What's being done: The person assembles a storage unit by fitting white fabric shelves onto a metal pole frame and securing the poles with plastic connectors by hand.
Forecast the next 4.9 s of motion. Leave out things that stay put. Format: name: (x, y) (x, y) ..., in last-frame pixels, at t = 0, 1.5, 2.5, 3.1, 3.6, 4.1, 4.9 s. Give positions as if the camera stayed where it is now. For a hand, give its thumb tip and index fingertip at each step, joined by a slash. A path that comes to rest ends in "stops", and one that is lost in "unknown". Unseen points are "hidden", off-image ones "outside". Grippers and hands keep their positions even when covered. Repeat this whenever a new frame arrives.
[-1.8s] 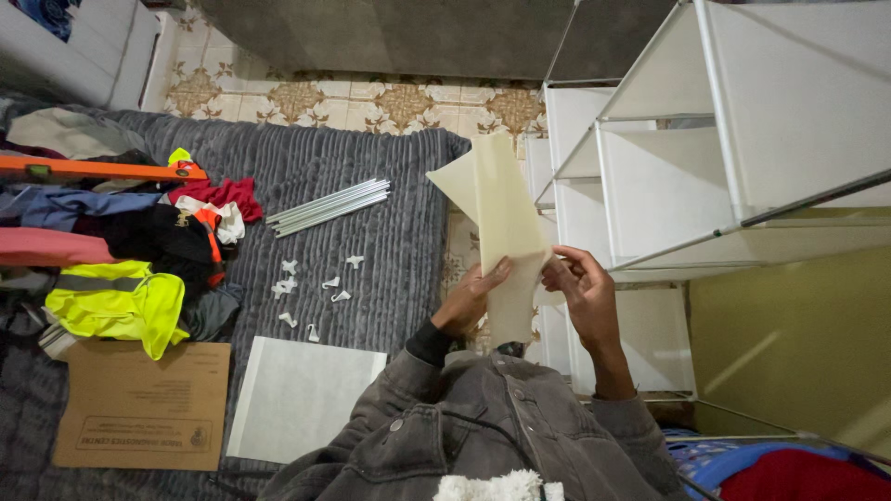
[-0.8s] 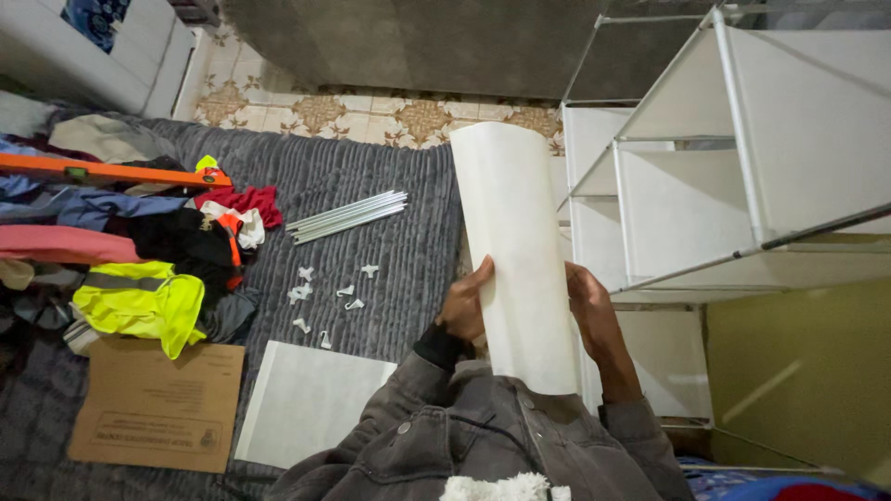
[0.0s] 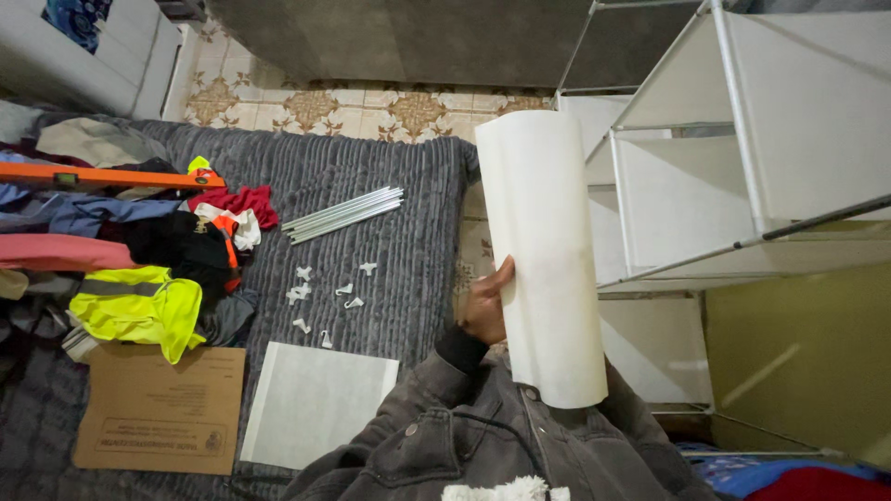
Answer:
white fabric shelf panel: (543, 259) (510, 241) (529, 254) (525, 263) (531, 254) (550, 249) (556, 250)
left hand: (505, 261)/(538, 260) (408, 233)/(433, 221) (444, 249)/(442, 237) (440, 251)/(444, 246) (435, 244)/(447, 239) (442, 251)/(448, 253) (438, 237)/(448, 235)
right hand: (531, 277)/(518, 273) (622, 259)/(618, 232) (649, 267)/(653, 245) (661, 273)/(644, 259) (657, 282)/(648, 261) (683, 266)/(671, 244) (663, 256)/(696, 213)

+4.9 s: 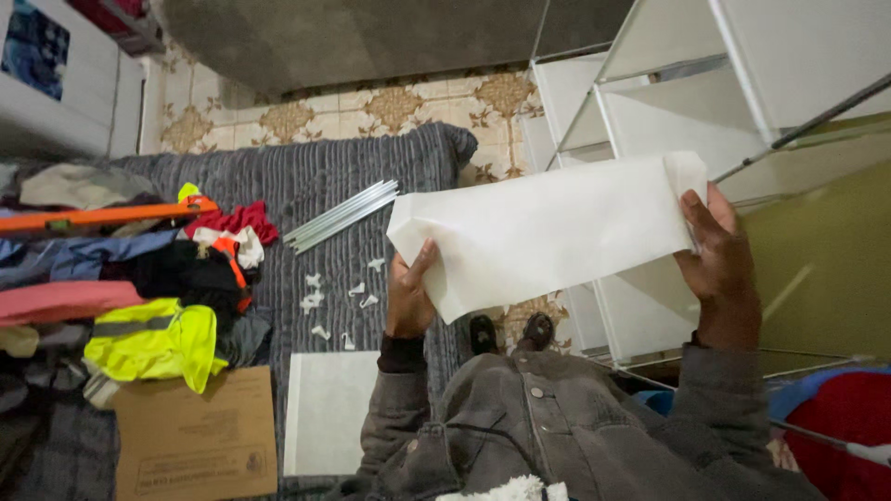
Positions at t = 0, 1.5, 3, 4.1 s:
white fabric shelf panel: (550, 234) outside hidden hidden
left hand: (429, 242)/(439, 238) outside unknown
right hand: (660, 220)/(688, 169) outside unknown

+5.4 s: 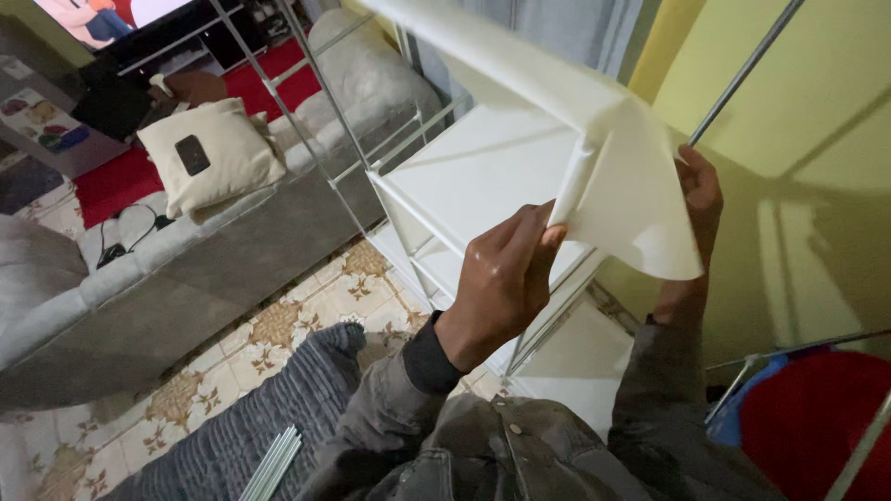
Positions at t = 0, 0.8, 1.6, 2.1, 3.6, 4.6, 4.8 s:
white fabric shelf panel: (592, 132) (560, 178) (608, 131) (590, 125) (542, 187) (513, 237) (513, 237)
left hand: (564, 231)/(566, 207) (597, 278)/(566, 202) (624, 144)/(567, 32) (578, 192)/(518, 100) (495, 353)/(494, 332) outside/(571, 490) outside
right hand: (656, 164)/(662, 156) (567, 292)/(567, 234) (678, 283)/(670, 203) (621, 283)/(645, 198) (674, 326)/(655, 325) outside outside

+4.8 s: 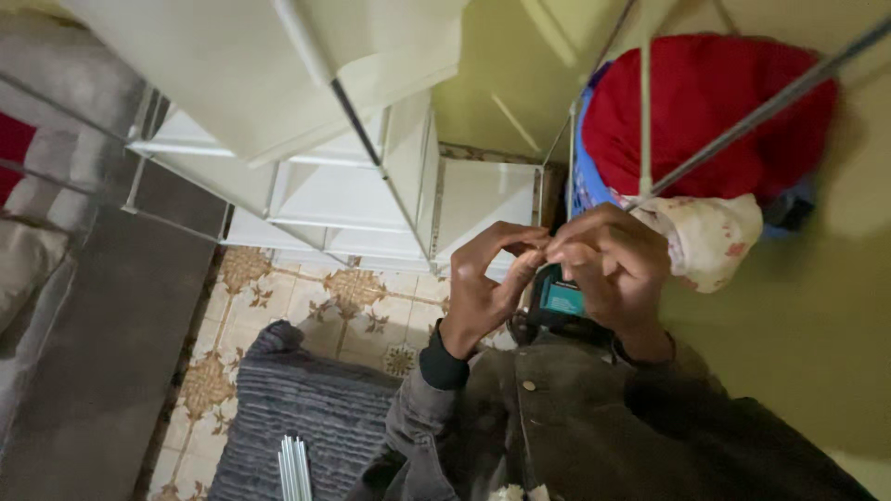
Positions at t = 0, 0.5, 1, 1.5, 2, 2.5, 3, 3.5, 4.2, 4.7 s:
metal pole storage frame with white shelves: (383, 188) (381, 189) (405, 190) (424, 193) (420, 210) (395, 201) (379, 223) (338, 178) stops
left hand: (539, 252)/(540, 233) (598, 248)/(584, 219) (638, 252)/(639, 217) (661, 260)/(658, 230) (582, 341)/(578, 313) (489, 388)/(469, 374) (449, 379)/(431, 372) (586, 296)/(586, 303) (646, 232)/(648, 234) (655, 173)/(650, 155)
right hand: (569, 245)/(561, 253) (673, 233)/(680, 220) (653, 224)/(646, 198) (693, 238)/(676, 231) (594, 319)/(574, 310) (509, 403)/(468, 372) (564, 336)/(524, 312) (632, 222)/(608, 218) (692, 160)/(670, 170) (661, 112)/(645, 121)

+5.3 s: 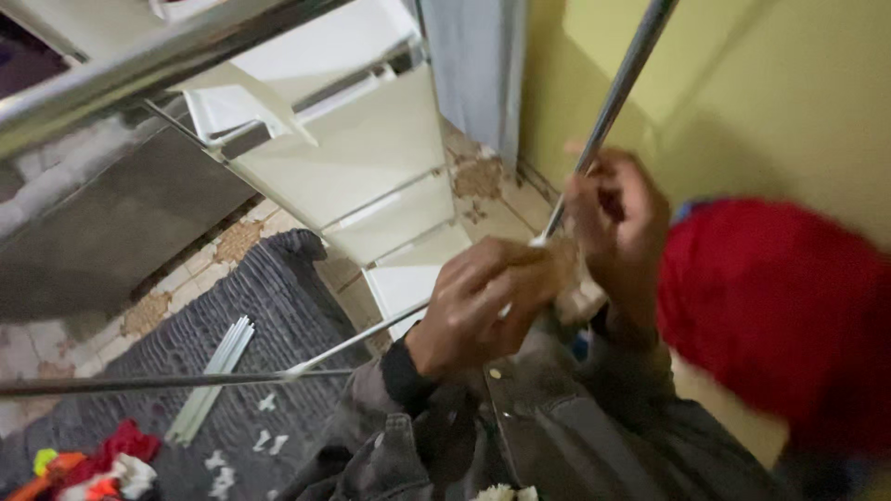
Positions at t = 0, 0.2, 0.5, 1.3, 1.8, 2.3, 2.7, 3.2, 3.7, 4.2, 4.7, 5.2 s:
left hand: (549, 285)/(552, 270) (646, 221)/(672, 186) (722, 81)/(747, 17) (609, 12)/outside (736, 79)/(763, 46) outside outside outside/(510, 8) outside/(447, 40) outside outside/(412, 15) (399, 5)/(376, 43)
right hand: (570, 176)/(579, 145) (563, 154)/(545, 144) (540, 164)/(515, 173) (540, 83)/(529, 94) (625, 16)/(573, 36) outside/(558, 12) outside outside outside outside outside outside

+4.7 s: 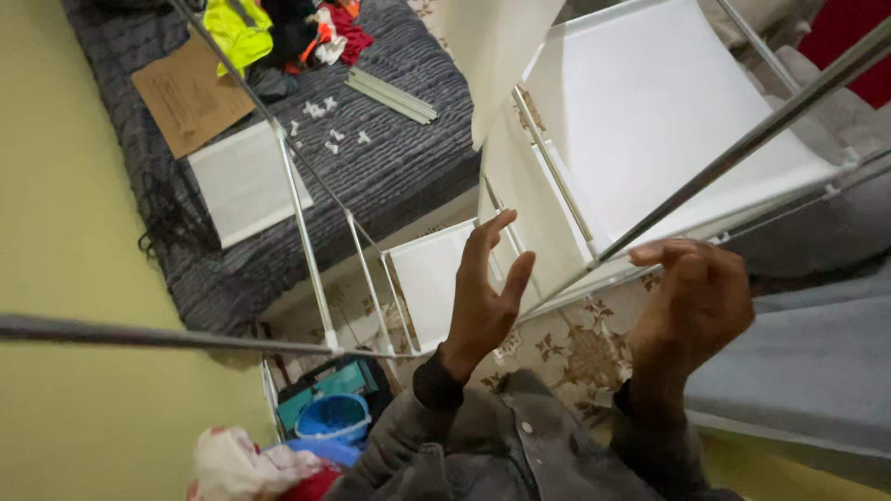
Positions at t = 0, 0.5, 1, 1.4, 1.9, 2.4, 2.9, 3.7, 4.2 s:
white fabric shelf panel: (498, 49) (498, 49) (498, 49) (498, 49) (529, 14) (601, 19) outside outside outside
left hand: (531, 257)/(512, 215) (551, 204)/(527, 181) (573, 186)/(533, 169) (563, 151)/(509, 138) (575, 134)/(549, 129) (624, 130)/(617, 126) (730, 121)/(721, 119) outside outside
right hand: (696, 258)/(668, 256) (839, 187)/(799, 189) (842, 134)/(784, 144) (780, 110)/(734, 120) (756, 99)/(715, 107) (723, 95)/(694, 104) (836, 90)/(803, 100) outside/(834, 98) outside/(821, 114)

